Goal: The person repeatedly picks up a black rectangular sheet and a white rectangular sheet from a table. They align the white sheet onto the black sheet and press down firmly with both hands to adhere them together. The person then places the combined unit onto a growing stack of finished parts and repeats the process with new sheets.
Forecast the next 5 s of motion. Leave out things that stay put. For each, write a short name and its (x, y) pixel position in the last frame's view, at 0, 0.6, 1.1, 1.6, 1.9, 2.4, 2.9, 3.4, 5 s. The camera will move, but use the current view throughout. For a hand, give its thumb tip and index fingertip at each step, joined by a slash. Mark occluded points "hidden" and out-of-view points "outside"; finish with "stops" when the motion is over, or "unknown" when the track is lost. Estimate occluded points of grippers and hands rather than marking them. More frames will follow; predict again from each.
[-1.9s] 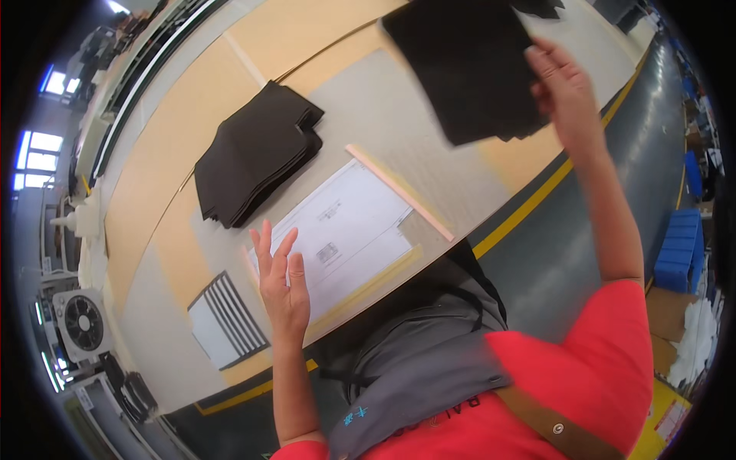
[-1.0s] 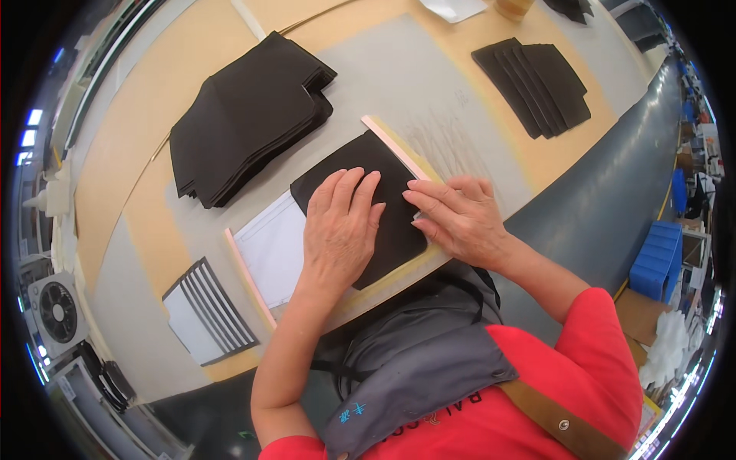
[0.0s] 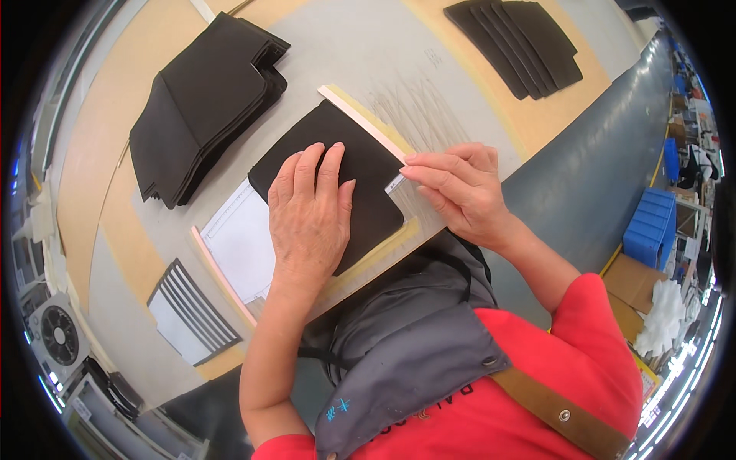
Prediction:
black sheet with white backing: (178, 322) (178, 322) (178, 322) (178, 322) (178, 322) (178, 322) (178, 322) (181, 324) (339, 388)
left hand: (345, 186)/(337, 146) (344, 186)/(339, 148) (351, 161)/(347, 122) (355, 157)/(352, 118) (354, 185)/(340, 143) (209, 355)/(193, 338) (216, 351)/(206, 343) (213, 357)/(200, 342) (326, 415)/(296, 412)
right hand: (421, 187)/(408, 172) (412, 200)/(399, 179) (413, 200)/(400, 179) (444, 171)/(433, 151) (457, 174)/(439, 155) (394, 207)/(370, 197) (318, 276)/(292, 278) (206, 310)/(202, 320) (367, 321)/(341, 327)

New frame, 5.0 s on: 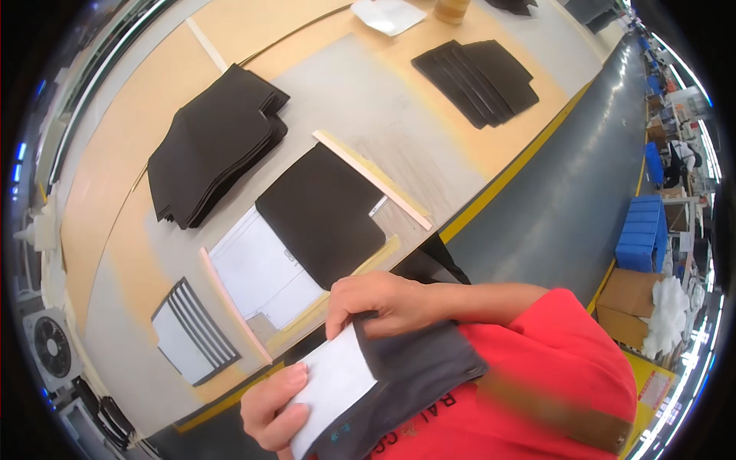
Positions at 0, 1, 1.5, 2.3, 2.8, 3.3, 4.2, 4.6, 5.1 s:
black sheet with white backing: (331, 385) (291, 319) (263, 293) (255, 280) (259, 271) (262, 269) stops
left hand: (318, 411)/(288, 403) (273, 337)/(255, 322) (254, 305)/(234, 286) (236, 286)/(224, 272) (242, 273)/(233, 264) (245, 270)/(239, 262) stops
right hand: (357, 330)/(333, 331) (351, 326)/(332, 294) (335, 295)/(314, 247) (368, 269)/(340, 259) (366, 269)/(339, 261) stops

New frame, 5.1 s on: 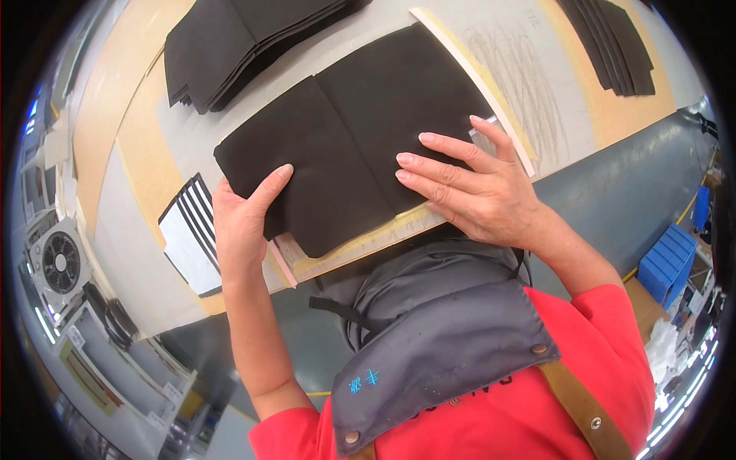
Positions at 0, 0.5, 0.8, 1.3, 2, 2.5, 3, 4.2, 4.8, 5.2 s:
left hand: (286, 166)/(276, 154) (291, 166)/(281, 154) (294, 165)/(284, 151) (282, 195)/(266, 164) (281, 186)/(258, 165) (279, 186)/(257, 163) (280, 185)/(257, 166) (276, 191)/(244, 172) (281, 201)/(274, 175) (339, 143)/(339, 109)
right hand: (432, 200)/(409, 179) (435, 203)/(400, 179) (412, 224)/(375, 195) (423, 210)/(382, 187) (425, 207)/(382, 184) unknown

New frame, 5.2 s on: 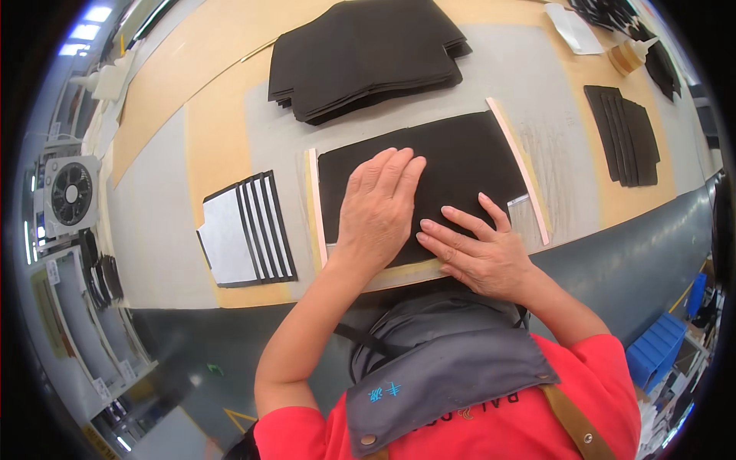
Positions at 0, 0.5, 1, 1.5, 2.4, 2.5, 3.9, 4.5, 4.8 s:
left hand: (404, 188)/(415, 161) (405, 188)/(393, 150) (406, 187)/(389, 144) (425, 206)/(396, 146) (430, 240)/(422, 195) (430, 244)/(423, 199) (422, 177)/(417, 127) (470, 234)/(459, 169) (377, 195)/(321, 156)
right hand: (443, 268)/(422, 237) (447, 270)/(424, 239) (467, 239)/(441, 224) (470, 244)/(433, 243) (430, 185)/(408, 155) (430, 185)/(406, 151) (479, 231)/(466, 195) (474, 106)/(475, 92) (495, 167)/(499, 145)

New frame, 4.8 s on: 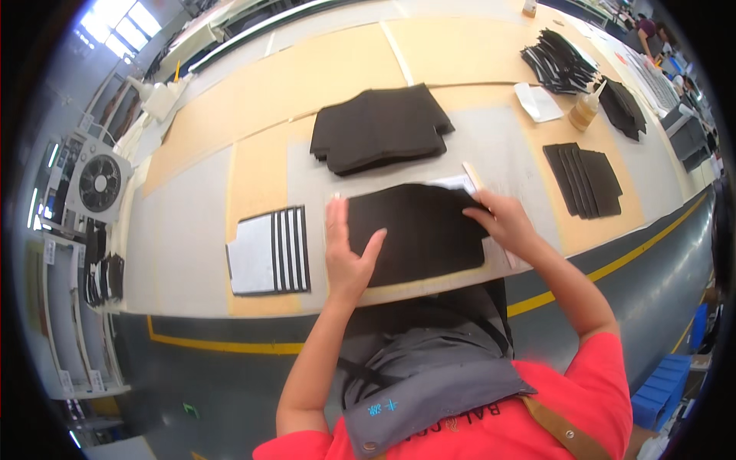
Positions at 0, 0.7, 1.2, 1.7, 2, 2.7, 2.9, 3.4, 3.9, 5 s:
black notched sheet: (446, 230) (406, 124) stops
black sheet with white backing: (378, 239) (345, 136) stops
black notched sheet: (600, 183) (600, 183) (590, 186) (626, 161) (559, 165) (434, 222) (437, 221) (442, 219) (444, 217) (439, 222)
left hand: (379, 233)/(341, 199) (380, 167)/(362, 132) (490, 444)/(535, 438) outside/(563, 437) (438, 374)/(469, 351) (436, 241)/(441, 219) (441, 242)/(447, 220) (449, 239)/(458, 217) (450, 238)/(460, 214) (458, 222)/(464, 197)
right hand: (468, 213)/(470, 197) (478, 107)/(484, 97) (604, 182)/(611, 185) (652, 162)/(654, 160) (601, 162)/(597, 153) (466, 249)/(467, 227) (472, 250)/(471, 226) (502, 233)/(498, 219) (501, 233)/(496, 222) (488, 251)/(482, 236)

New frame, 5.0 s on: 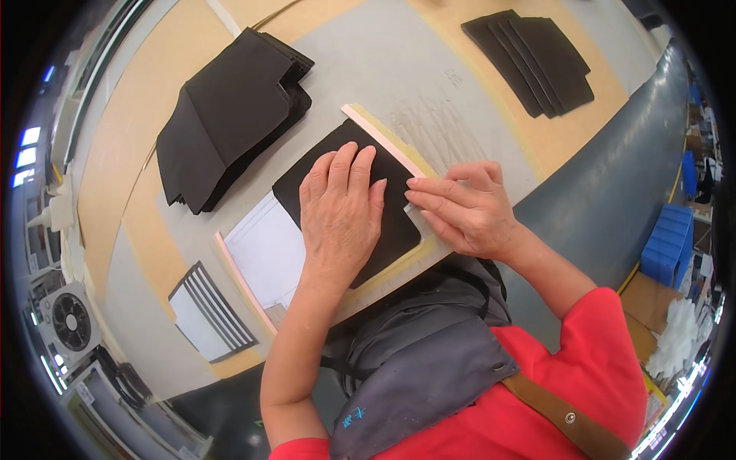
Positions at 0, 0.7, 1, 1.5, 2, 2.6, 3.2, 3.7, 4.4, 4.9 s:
black notched sheet: (348, 200) (354, 198) (347, 182) stops
black sheet with white backing: (199, 321) (199, 321) (199, 321) (199, 321) (200, 324) (197, 318) (174, 383) (219, 303) (245, 256) (250, 256)
left hand: (375, 183)/(368, 148) (378, 173)/(371, 141) (347, 195)/(316, 162) (234, 349)/(221, 338) (234, 348)/(222, 342) (222, 341)/(208, 338) (167, 414)/(162, 421) (236, 344)/(214, 339) (244, 288)/(230, 271) (240, 284)/(232, 268)
right hand: (432, 209)/(415, 195) (431, 195)/(413, 183) (447, 181)/(424, 166) (342, 258)/(308, 255) (240, 307)/(233, 323) (244, 307)/(233, 323) (169, 363)/(129, 370) (267, 324)/(231, 299) (408, 210)/(388, 163) (403, 270)/(379, 237)

